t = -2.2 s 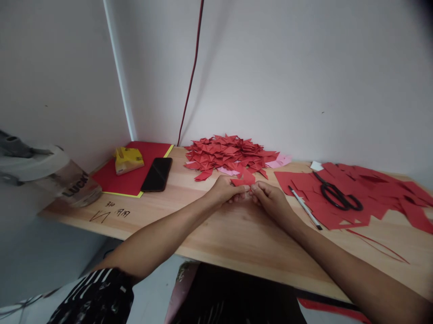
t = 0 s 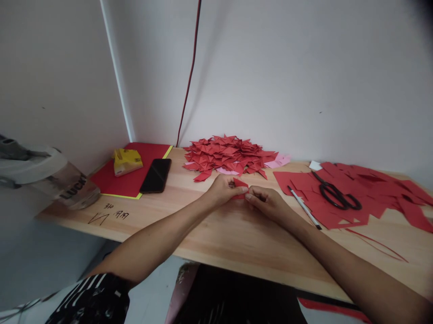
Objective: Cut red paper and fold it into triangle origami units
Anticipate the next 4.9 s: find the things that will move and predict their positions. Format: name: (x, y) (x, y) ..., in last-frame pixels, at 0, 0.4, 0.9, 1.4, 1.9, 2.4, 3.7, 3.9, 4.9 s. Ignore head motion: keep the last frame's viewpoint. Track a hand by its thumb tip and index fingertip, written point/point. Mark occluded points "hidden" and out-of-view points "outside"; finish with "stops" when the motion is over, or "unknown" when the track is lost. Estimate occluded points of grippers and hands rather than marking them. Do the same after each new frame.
small folded red paper: (240, 185) (238, 188) (246, 190) (253, 181) (246, 178) (247, 179) (247, 180) stops
left hand: (251, 190)/(246, 191) (250, 187)/(243, 188) (247, 183)/(243, 184) (242, 180)/(243, 177) (251, 184)/(253, 189) (250, 185)/(246, 190) (254, 188)/(243, 192) (253, 188)/(243, 191) (250, 195)/(245, 193)
right hand: (246, 195)/(253, 206) (246, 195)/(252, 204) (254, 185)/(255, 192) (265, 179)/(266, 185) (256, 190)/(254, 192) (264, 183)/(257, 176) (255, 190)/(251, 190) stops

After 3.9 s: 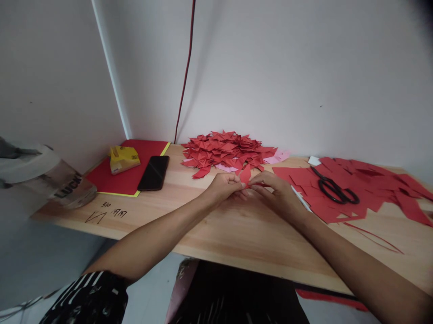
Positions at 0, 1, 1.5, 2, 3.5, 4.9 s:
small folded red paper: (246, 176) (248, 178) (249, 177) (252, 178) (251, 185) (253, 182)
left hand: (252, 184)/(242, 188) (249, 191)/(244, 189) (248, 187)/(244, 187) (248, 187)/(246, 188) (249, 194)/(246, 198) (249, 192)/(245, 198)
right hand: (253, 185)/(249, 187) (251, 185)/(250, 188) (253, 182)/(254, 183) (253, 181)/(255, 188) (251, 189)/(254, 198) (250, 190)/(252, 193)

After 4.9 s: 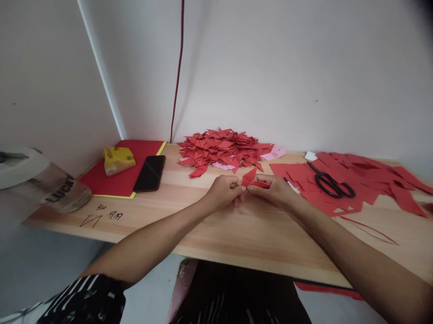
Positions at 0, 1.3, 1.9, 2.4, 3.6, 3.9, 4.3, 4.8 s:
small folded red paper: (250, 179) (250, 178) (246, 177) stops
left hand: (246, 190)/(242, 196) (246, 186)/(250, 187) (245, 184)/(242, 187) (243, 182)/(241, 184) (248, 183)/(241, 187) (248, 183)/(238, 187) (242, 171)/(242, 175) (249, 182)/(241, 184)
right hand: (247, 187)/(250, 191) (248, 182)/(255, 189) (246, 182)/(251, 192) (244, 185)/(248, 191) (244, 185)/(249, 193) (242, 189)/(247, 197) (245, 185)/(246, 193) (243, 187)/(239, 192)

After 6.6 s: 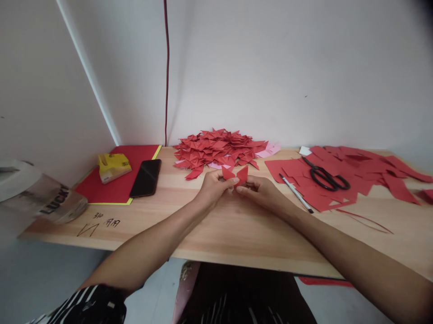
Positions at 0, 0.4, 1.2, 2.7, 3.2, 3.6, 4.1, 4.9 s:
small folded red paper: (237, 176) (239, 178) (241, 179) (247, 183) (247, 183) (247, 182) (249, 183) (250, 184)
left hand: (242, 180)/(235, 182) (245, 183)/(236, 187) (244, 188)/(236, 192) (244, 188)/(233, 194) (243, 191)/(237, 198) (242, 191)/(234, 196) (245, 192)/(236, 197) (247, 189)/(238, 195)
right hand: (237, 189)/(233, 189) (238, 186)/(239, 188) (241, 184)/(245, 188) (244, 181)/(255, 190) (242, 185)/(246, 192) (242, 185)/(248, 194) (240, 186)/(250, 194) (242, 182)/(258, 192)

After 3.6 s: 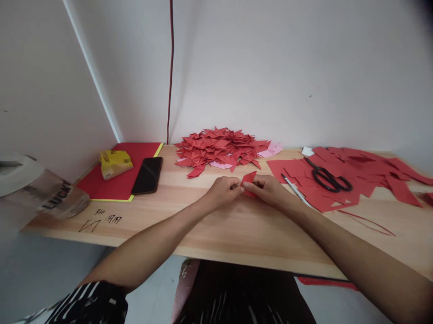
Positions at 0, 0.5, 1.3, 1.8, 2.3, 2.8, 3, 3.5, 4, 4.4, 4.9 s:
right hand: (244, 184)/(250, 193) (242, 185)/(252, 193) (244, 181)/(259, 191) (245, 180)/(261, 189) (244, 182)/(261, 191) (245, 182)/(255, 193) (245, 181)/(258, 193) (247, 179)/(263, 189) (244, 184)/(255, 195) stops

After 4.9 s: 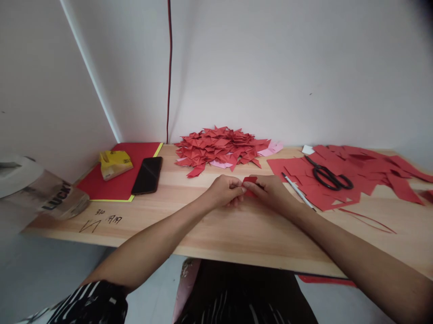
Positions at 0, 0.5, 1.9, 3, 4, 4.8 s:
small folded red paper: (250, 182) (250, 176) (247, 184) (245, 190) stops
left hand: (246, 190)/(242, 197) (243, 181)/(242, 188) (240, 175)/(245, 174) (238, 183)/(245, 183) (238, 187)/(242, 188) (237, 186)/(242, 187)
right hand: (245, 183)/(252, 195) (263, 164)/(256, 182) (250, 176)/(249, 173) (252, 183)/(252, 190) (250, 187)/(254, 192) (250, 185)/(252, 190)

